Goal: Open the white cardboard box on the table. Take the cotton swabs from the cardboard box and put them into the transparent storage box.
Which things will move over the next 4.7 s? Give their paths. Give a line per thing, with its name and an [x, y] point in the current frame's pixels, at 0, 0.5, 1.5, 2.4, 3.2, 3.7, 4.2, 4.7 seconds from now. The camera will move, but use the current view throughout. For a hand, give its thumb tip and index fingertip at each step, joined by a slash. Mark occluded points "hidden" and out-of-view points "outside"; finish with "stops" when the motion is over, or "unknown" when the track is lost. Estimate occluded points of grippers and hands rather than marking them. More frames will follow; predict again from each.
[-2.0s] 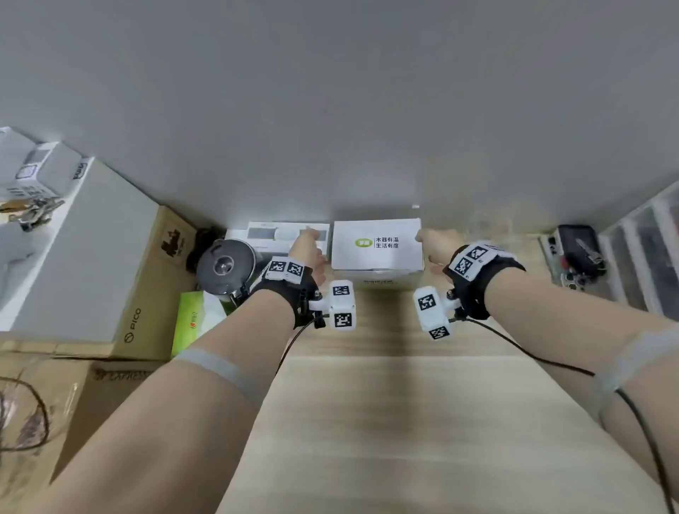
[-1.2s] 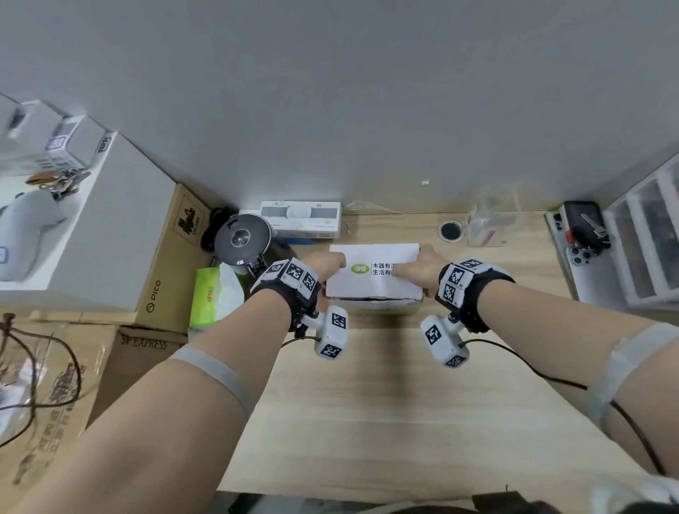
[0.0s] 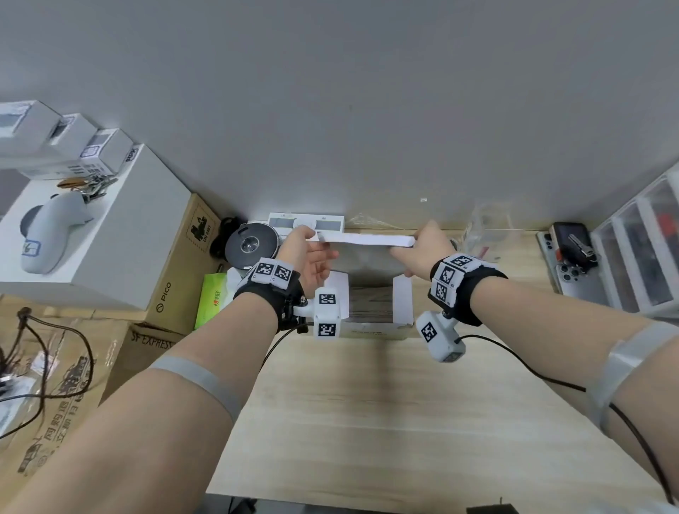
white cardboard box: [367, 296] [374, 287] [372, 281] stops
transparent plastic storage box: [488, 232] [488, 232] [463, 280] [348, 345] [351, 356] [363, 360] [356, 361] [340, 374]
left hand: [316, 238]/[332, 249] [350, 261]/[347, 268] [458, 263]/[430, 235] [349, 342]/[342, 309] [352, 350]/[350, 318] [363, 350]/[361, 316] [355, 352]/[357, 318] [338, 360]/[343, 325]
right hand: [395, 250]/[411, 252] [400, 264]/[400, 253] [483, 251]/[473, 253] [391, 290]/[382, 302] [404, 278]/[408, 283] [418, 295]/[422, 298] [367, 291]/[377, 300] [331, 275]/[331, 293]

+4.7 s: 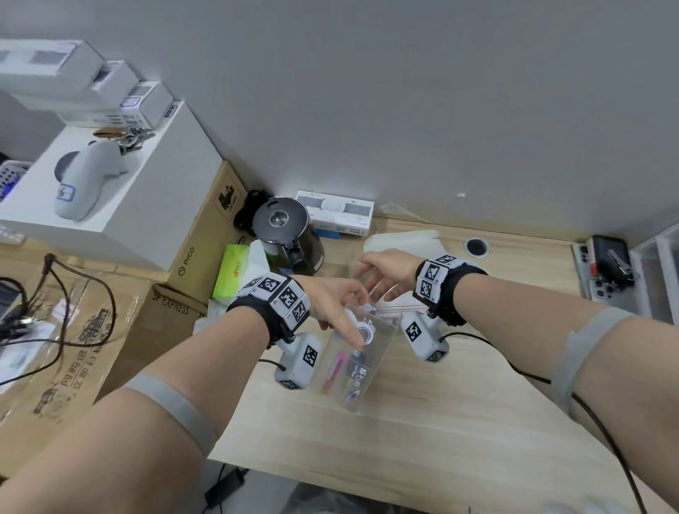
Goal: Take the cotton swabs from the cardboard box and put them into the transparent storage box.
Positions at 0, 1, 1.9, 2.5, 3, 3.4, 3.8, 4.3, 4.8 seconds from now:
transparent plastic storage box: [355, 360] [370, 342] [374, 335] [374, 338] [374, 339] [374, 336] [378, 338] [397, 340] [398, 329]
large bundle of wrapped cotton swabs: [395, 305] [395, 305] hidden hidden [395, 281] [407, 254] [430, 232] [424, 215] [424, 216]
left hand: [364, 345]/[368, 311] [375, 337]/[378, 307] [380, 323]/[382, 302] [377, 329]/[379, 303] [379, 332]/[382, 303] [381, 326]/[380, 295] [383, 326]/[377, 295] [404, 325]/[405, 296] [410, 311]/[394, 279]
right hand: [360, 259]/[356, 278] [417, 317]/[403, 286] [406, 319]/[397, 291] [410, 314]/[408, 310] [402, 309]/[406, 300] [407, 285]/[408, 269] [395, 248]/[405, 246] [383, 224]/[391, 215] [384, 220]/[393, 212]

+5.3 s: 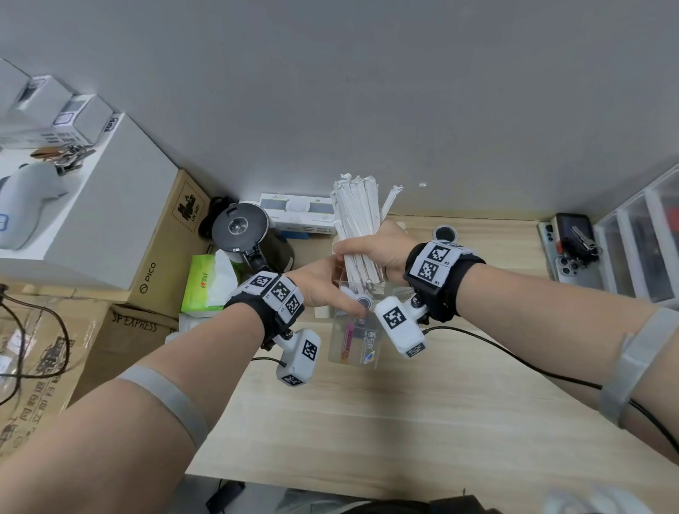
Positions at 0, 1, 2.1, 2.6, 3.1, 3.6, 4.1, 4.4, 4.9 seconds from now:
transparent plastic storage box: [355, 329] [357, 320] [353, 321] [336, 326] stops
large bundle of wrapped cotton swabs: [360, 233] [341, 249] [354, 299] [341, 303] stops
left hand: [366, 313]/[367, 274] [357, 306]/[360, 281] [357, 317]/[352, 269] [342, 329]/[338, 285] [334, 328]/[341, 290] [329, 324]/[337, 285] [332, 326]/[338, 284] stops
right hand: [331, 254]/[338, 243] [327, 264]/[328, 253] [352, 240]/[348, 238] [387, 295]/[385, 280] [400, 306]/[380, 282] [396, 306]/[376, 282] [392, 294]/[386, 292] [388, 294]/[383, 293] [386, 298]/[383, 294]

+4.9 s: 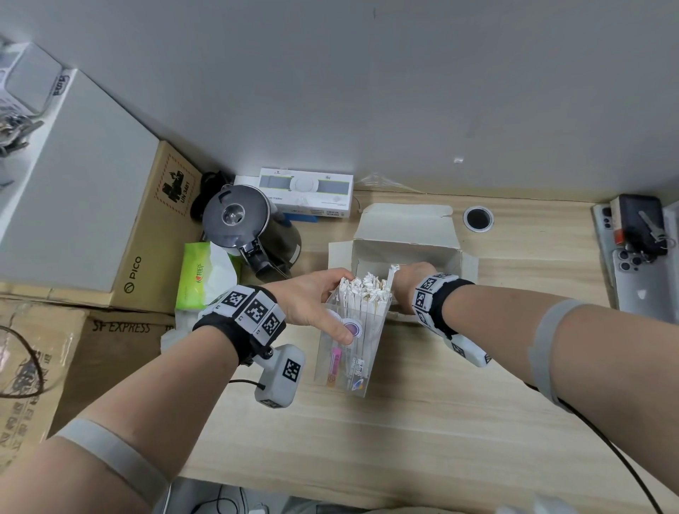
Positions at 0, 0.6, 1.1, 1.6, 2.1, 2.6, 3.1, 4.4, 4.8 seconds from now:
transparent plastic storage box: [352, 342] [353, 342] [349, 341] [356, 341] [352, 354] [359, 349] [361, 338] [461, 297] [569, 210]
large bundle of wrapped cotton swabs: [361, 312] [362, 312] [359, 311] [363, 319] [361, 339] [365, 332] [363, 310] [471, 259] [595, 173]
small bundle of wrapped cotton swabs: hidden hidden [387, 254] [382, 263] [382, 296] [374, 312] [384, 291] hidden hidden
left hand: [353, 343]/[356, 287] [352, 340]/[355, 281] [351, 341]/[354, 286] [363, 346]/[369, 282] [357, 364]/[363, 307] [370, 358]/[368, 291] [364, 347]/[363, 284] [479, 303]/[461, 233] [599, 232]/[558, 145]
right hand: [407, 297]/[404, 291] [409, 306]/[409, 298] [397, 273]/[413, 276] [408, 274]/[409, 271] [421, 287]/[423, 282] [400, 305]/[389, 291] [366, 214]/[360, 204] [471, 291]/[462, 230] [588, 219]/[601, 153]

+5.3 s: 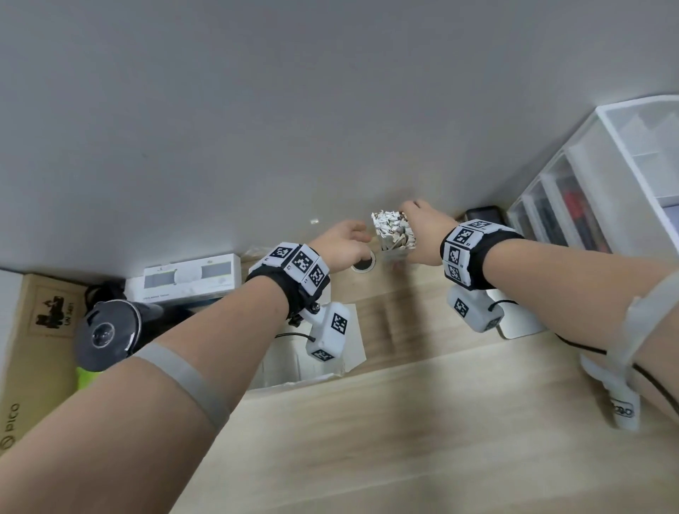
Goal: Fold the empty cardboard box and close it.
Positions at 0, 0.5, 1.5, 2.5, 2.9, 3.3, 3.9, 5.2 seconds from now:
white cardboard box: [300, 352] [300, 352] [283, 348] [281, 341] [266, 326] [258, 335] [269, 330] [291, 265]
left hand: [367, 258]/[363, 235] [377, 255]/[372, 231] [228, 365]/[219, 362] [241, 343]/[224, 310] [218, 303]/[230, 284] [200, 290]/[218, 292] [249, 356]/[230, 311] [254, 295]/[252, 266]
right hand: [400, 261]/[403, 220] [406, 260]/[397, 208] [331, 330]/[352, 322] [314, 302]/[341, 274] [307, 240]/[316, 252] [291, 293]/[298, 279] [315, 335]/[307, 313] [336, 287]/[340, 274]

